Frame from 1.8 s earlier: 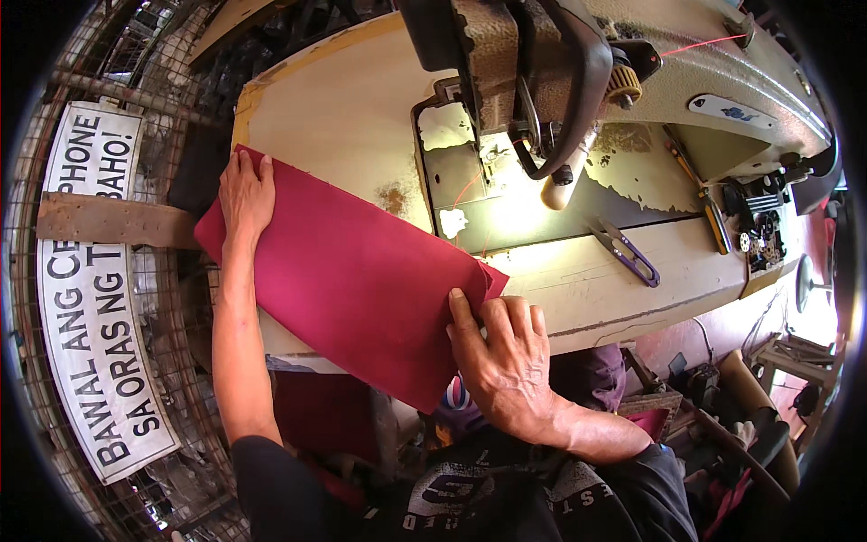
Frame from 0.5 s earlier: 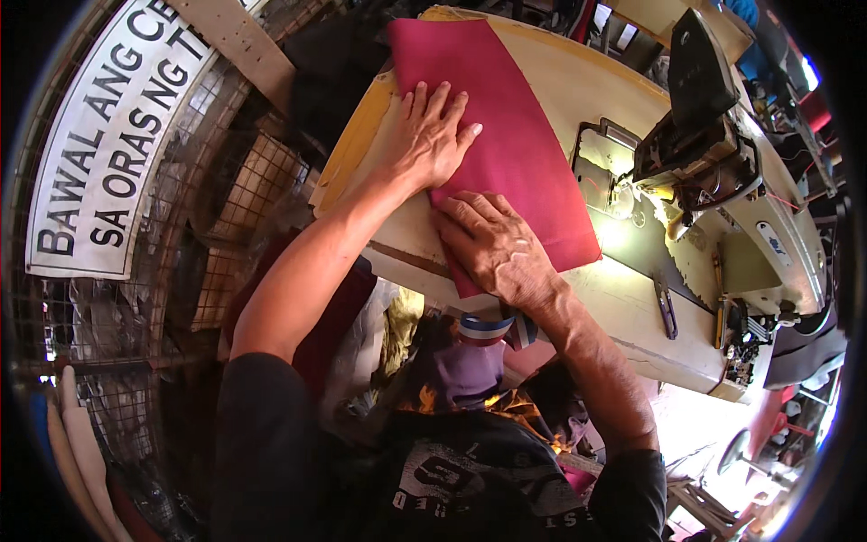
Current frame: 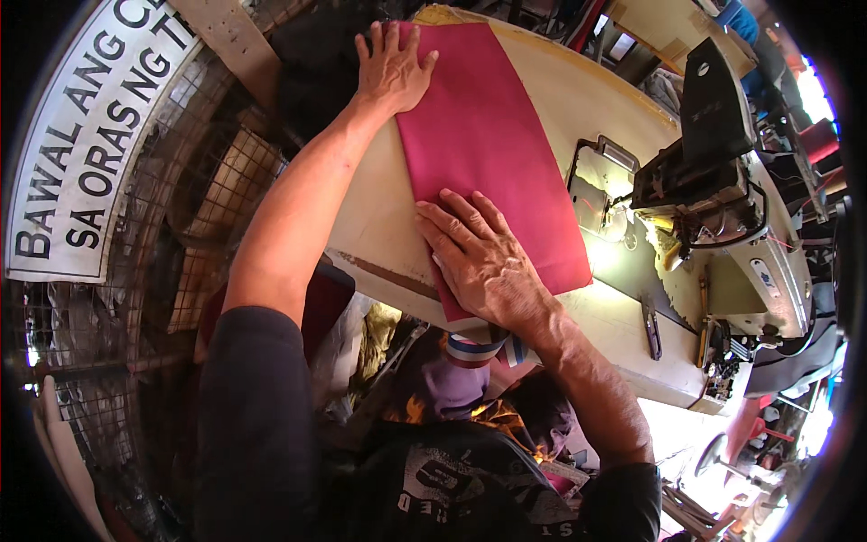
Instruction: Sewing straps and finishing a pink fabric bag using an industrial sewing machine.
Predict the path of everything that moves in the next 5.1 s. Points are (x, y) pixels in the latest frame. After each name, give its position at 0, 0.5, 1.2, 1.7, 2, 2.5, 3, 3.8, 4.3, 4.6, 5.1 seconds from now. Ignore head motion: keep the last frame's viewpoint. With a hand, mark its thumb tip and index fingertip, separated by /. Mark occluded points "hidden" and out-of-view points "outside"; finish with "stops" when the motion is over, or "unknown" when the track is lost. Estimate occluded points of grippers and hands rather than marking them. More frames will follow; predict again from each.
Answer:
pink fabric bag with striped straps: (485, 165) (490, 167) (482, 171) (481, 168) (481, 166) (485, 160) (479, 184) (465, 170) (433, 203) (428, 218) (454, 213)
purple thread snips: (650, 327) (650, 327) (650, 327) (650, 327) (650, 327) (650, 327) (650, 327) (650, 327) (650, 327) (650, 327) (658, 308)
left hand: (437, 57)/(417, 27) (451, 132)/(461, 94) (411, 121)/(409, 99) (404, 108)/(400, 80) (399, 82)/(394, 57) (413, 167)/(401, 124) (496, 147)/(538, 126) (367, 60)/(394, 41) (334, 271)/(384, 229) (492, 201)/(520, 159) (538, 197)/(559, 169)
right hand: (447, 260)/(431, 220) (450, 252)/(456, 206) (442, 241)/(426, 206) (439, 242)/(424, 197) (448, 296)/(435, 252) (437, 272)/(426, 229) (566, 284)/(599, 261) (608, 239)/(626, 230) (608, 250)/(607, 228) (599, 257)/(599, 220) (639, 306)/(658, 279)

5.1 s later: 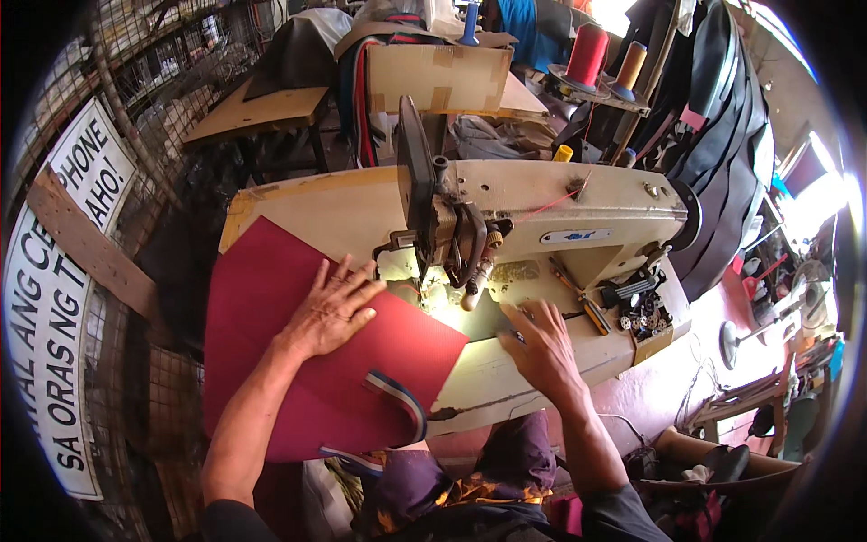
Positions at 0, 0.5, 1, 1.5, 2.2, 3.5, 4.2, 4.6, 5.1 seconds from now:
pink fabric bag with striped straps: (318, 363) (327, 363) (312, 383) (312, 356) (322, 371) (381, 346) (373, 360) (382, 370) (374, 371)
purple thread snips: (518, 332) (564, 324) stops
left hand: (373, 314)/(380, 281) (391, 299)/(399, 273) (351, 329)/(357, 300) (252, 282)/(238, 260) (282, 335)/(262, 309) (293, 347)/(276, 311) (275, 372)/(264, 344) (379, 349)/(378, 326) (431, 341)/(418, 301)
right hand: (508, 339)/(509, 307) (551, 356)/(566, 335) (410, 506)/(401, 496) (388, 476)/(400, 422) (347, 299)/(305, 252) (470, 349)/(482, 305) (479, 381)/(483, 344) (482, 376)/(485, 344) (473, 379)/(481, 343)

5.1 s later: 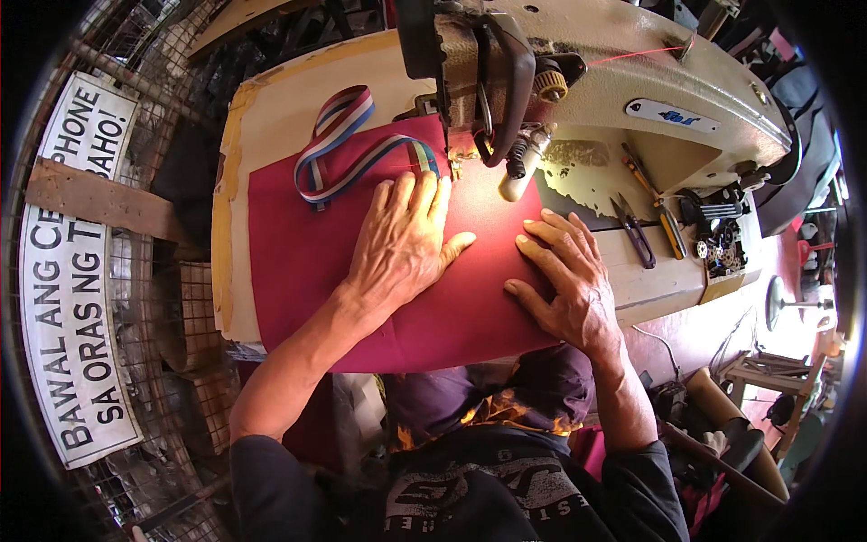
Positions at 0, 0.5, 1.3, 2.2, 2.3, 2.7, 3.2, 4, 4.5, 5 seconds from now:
pink fabric bag with striped straps: (400, 264) (393, 261) (391, 258) (408, 258) (367, 232) stops
small pink fabric pocket piece: hidden hidden hidden hidden hidden (601, 451) (593, 449) (541, 395) (450, 272) (446, 271)
left hand: (463, 233)/(447, 181) (425, 160)/(430, 124) (265, 267)/(248, 242) (247, 265)/(244, 241) (223, 261)/(220, 238) (223, 251)/(221, 226) (225, 249)/(221, 226) (245, 297)/(236, 267) (399, 345)/(415, 286) (378, 305)/(376, 294)
right hand: (512, 287)/(525, 241) (515, 286)/(527, 241) (523, 275)/(529, 237) (592, 235)/(586, 219) (583, 223)/(575, 205) (673, 397)/(672, 397) (603, 450)/(614, 450) (636, 361)/(648, 316) (509, 346)/(499, 308) (530, 313)/(536, 299)

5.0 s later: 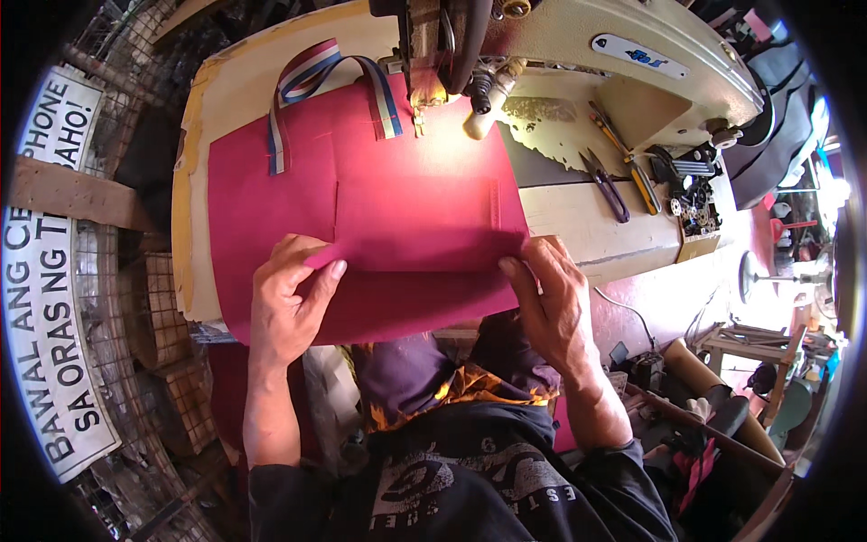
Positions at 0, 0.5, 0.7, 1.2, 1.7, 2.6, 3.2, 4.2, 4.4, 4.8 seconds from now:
left hand: (343, 266)/(341, 255) (348, 230)/(338, 215) (346, 233)/(335, 204) (344, 233)/(349, 214) (350, 238)/(356, 215) (350, 233)/(358, 212) (343, 234)/(351, 205) (377, 254)/(380, 222) (444, 318)/(414, 236) (458, 338)/(436, 247)
right hand: (505, 268)/(510, 253) (496, 232)/(503, 203) (494, 233)/(502, 205) (495, 234)/(500, 205) (501, 238)/(503, 205) (496, 240)/(496, 208) (488, 244)/(489, 206) (511, 265)/(488, 240) (514, 274)/(478, 246) (496, 291)/(461, 254)

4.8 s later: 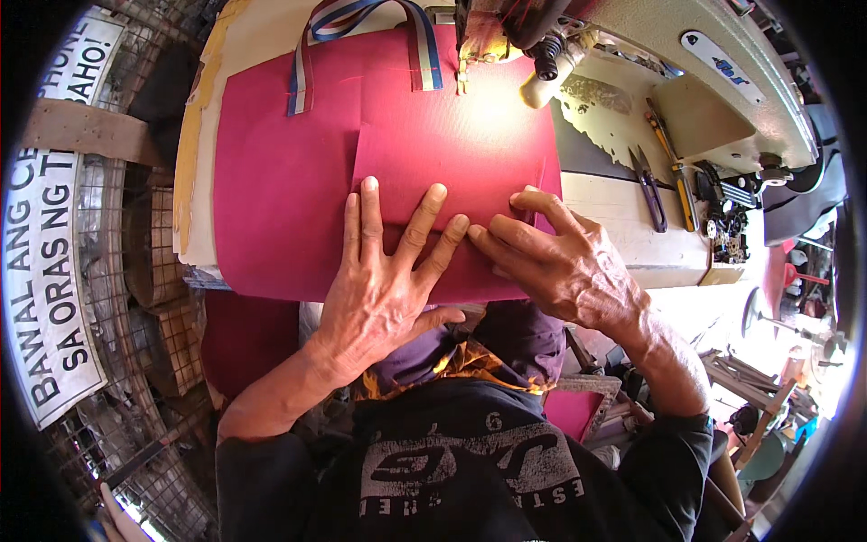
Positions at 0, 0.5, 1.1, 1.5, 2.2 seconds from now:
left hand: (466, 319)/(460, 217) (451, 285)/(395, 193) (411, 288)/(372, 200) (490, 306)/(470, 209) (412, 258)/(387, 190)
right hand: (516, 277)/(487, 231) (504, 280)/(493, 231) (518, 291)/(519, 243) (513, 269)/(516, 233) (527, 266)/(526, 237)

